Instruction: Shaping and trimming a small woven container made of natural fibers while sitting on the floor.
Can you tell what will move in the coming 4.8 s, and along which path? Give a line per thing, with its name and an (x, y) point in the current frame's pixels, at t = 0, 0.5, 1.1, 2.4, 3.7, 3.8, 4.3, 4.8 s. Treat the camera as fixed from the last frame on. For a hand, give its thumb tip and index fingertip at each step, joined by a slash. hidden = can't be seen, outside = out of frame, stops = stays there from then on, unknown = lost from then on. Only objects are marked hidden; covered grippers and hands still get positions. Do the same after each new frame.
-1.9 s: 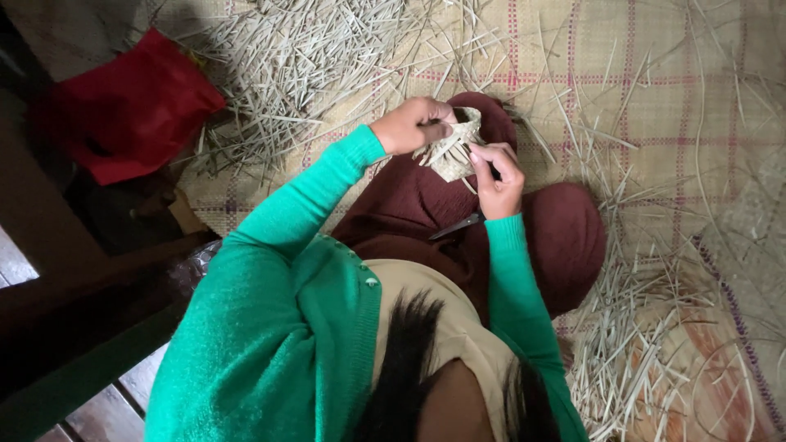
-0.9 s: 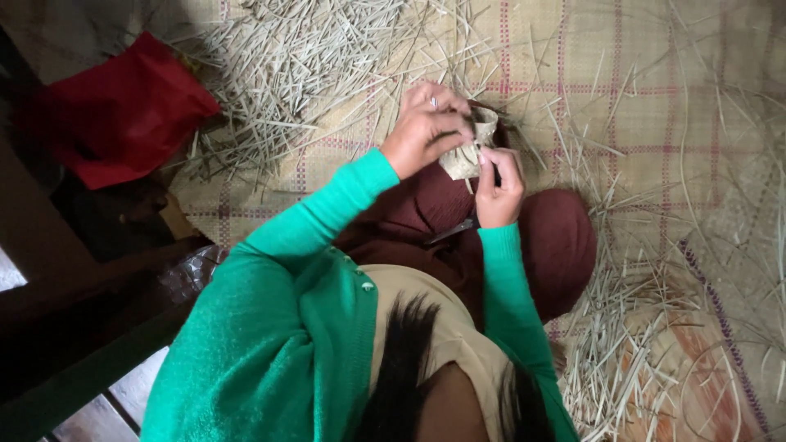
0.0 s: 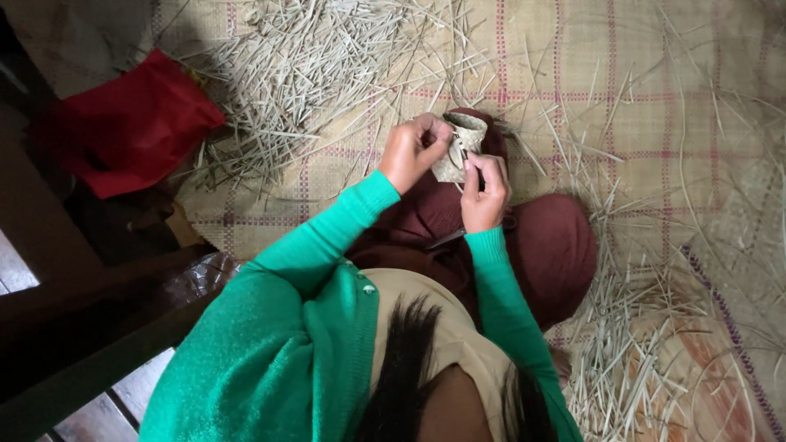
left hand: (448, 138)/(445, 139) (453, 143)/(455, 141) (443, 150)/(446, 143) (446, 149)/(449, 147) (458, 147)/(456, 135) (459, 146)/(459, 129) (453, 151)/(448, 145) (451, 146)/(452, 143)
right hand: (468, 161)/(465, 157) (466, 162)/(463, 159) (468, 166)/(470, 163) (467, 169)/(468, 167) (473, 163)/(471, 157) (473, 165)/(471, 158) (478, 168)/(470, 156) (482, 174)/(469, 152)

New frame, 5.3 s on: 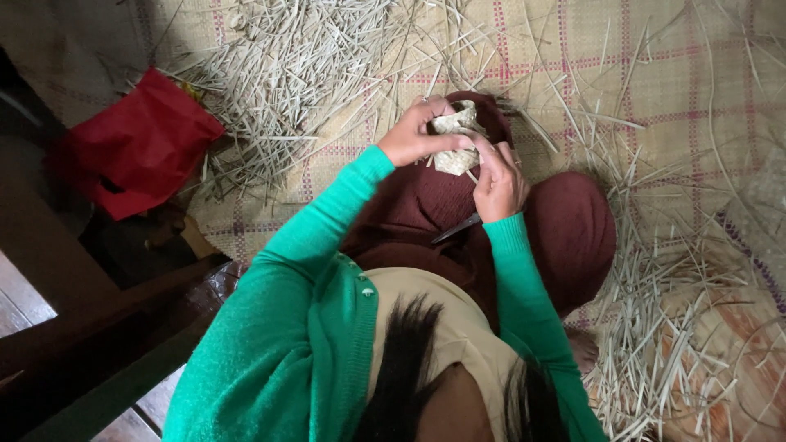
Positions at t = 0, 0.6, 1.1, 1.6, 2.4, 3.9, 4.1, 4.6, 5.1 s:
small woven straw container: (456, 138) (451, 141) (448, 140) (445, 137) (442, 118) (450, 165) (448, 158) stops
black-handled scissors: (472, 221) (472, 221) (472, 221) (472, 221) (472, 221) (551, 181) (512, 164) (502, 172) (500, 172)
small dark weaving awl: hidden (485, 159) (488, 169) (479, 154) (524, 159) hidden hidden hidden hidden
left hand: (465, 146)/(457, 131) (449, 128)/(447, 130) (444, 128)/(442, 131) (440, 132)/(439, 139) (429, 103)/(423, 118) (444, 149)/(456, 136) (442, 153)/(456, 132) (444, 150)/(446, 140) (452, 152)/(454, 144)
right hand: (486, 160)/(468, 134) (478, 164)/(474, 144) (475, 165)/(490, 184) (459, 148)/(463, 146) (512, 144)/(514, 142) (570, 200)/(572, 180) (528, 189)/(535, 168) (518, 198)/(528, 175) (518, 198)/(528, 177)

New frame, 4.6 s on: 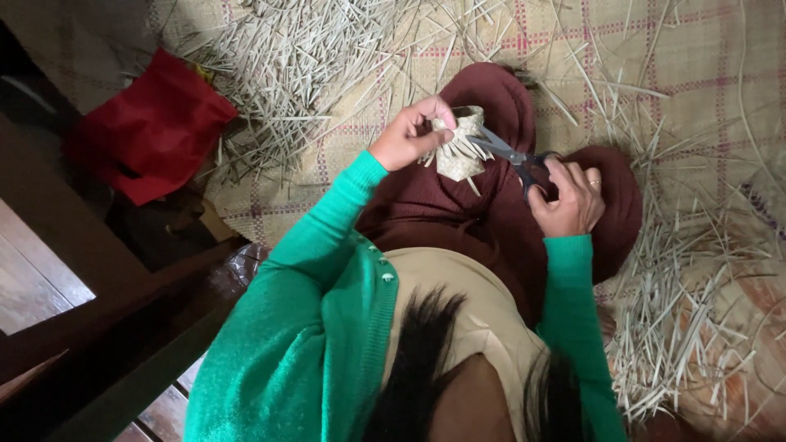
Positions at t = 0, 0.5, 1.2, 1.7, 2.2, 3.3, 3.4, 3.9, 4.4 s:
black-handled scissors: (516, 158) (512, 159) (506, 165) (506, 173) (503, 168) (502, 170) (510, 168) (469, 198) (457, 196)
left hand: (451, 138)/(453, 127) (460, 141)/(462, 132) (459, 133)/(456, 128) (457, 124)/(453, 123) (461, 142)/(456, 137) (448, 123)/(452, 120) (442, 111)/(443, 108) (453, 120)/(443, 90) (463, 141)/(474, 113)
right hand: (533, 185)/(544, 161) (533, 185)/(545, 163) (523, 193)/(534, 175) (519, 204)/(531, 185) (518, 196)/(530, 180) (518, 198)/(530, 185) (519, 198)/(529, 186) (501, 215)/(501, 203) (494, 168)/(498, 163)

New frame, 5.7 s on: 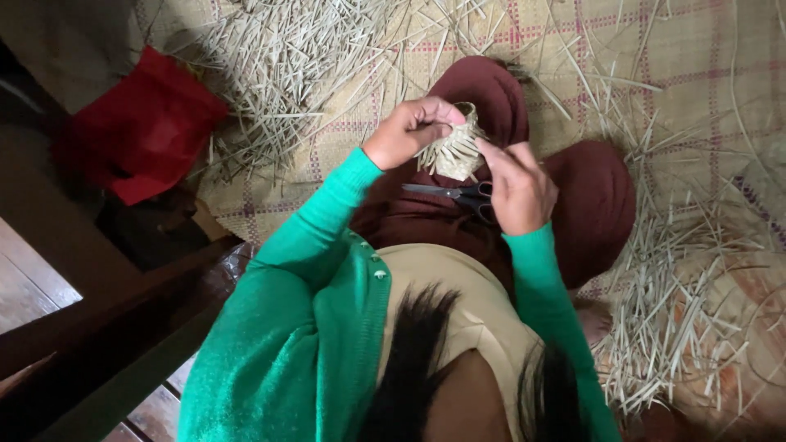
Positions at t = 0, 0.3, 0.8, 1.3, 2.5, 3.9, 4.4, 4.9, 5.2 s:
small woven straw container: (457, 144) (454, 146) (454, 148) (453, 148) (464, 127) (458, 123) (458, 123) (459, 128) (458, 135)
left hand: (449, 134)/(461, 122) (450, 137)/(457, 121) (453, 142)/(456, 125) (443, 135)/(456, 128) (462, 132)/(459, 125) (434, 118)/(439, 111) (448, 124)/(448, 105) (461, 124)/(454, 116) (461, 127)/(471, 109)
right hand: (493, 163)/(475, 147) (484, 164)/(468, 150) (468, 157)/(461, 148) (478, 161)/(463, 152) (477, 153)/(470, 136) (463, 149)/(452, 136) (466, 147)/(461, 133) (474, 144)/(470, 135) (464, 136)/(469, 128)

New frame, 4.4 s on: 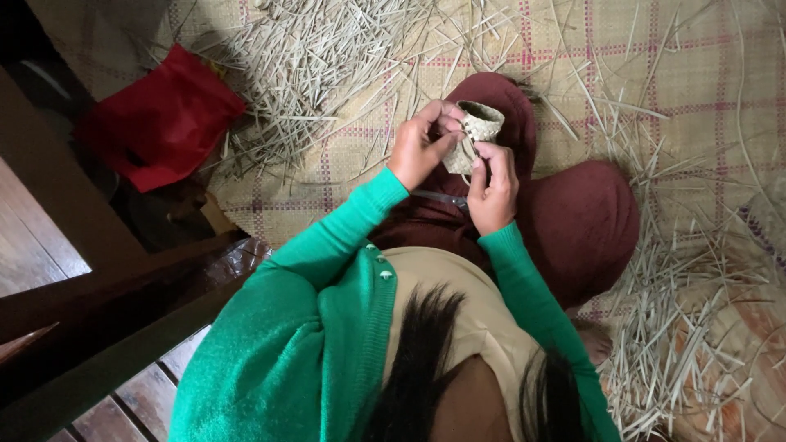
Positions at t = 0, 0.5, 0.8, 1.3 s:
left hand: (461, 136)/(462, 118) (474, 135)/(468, 128) (473, 140)/(484, 123) (471, 140)/(464, 141)

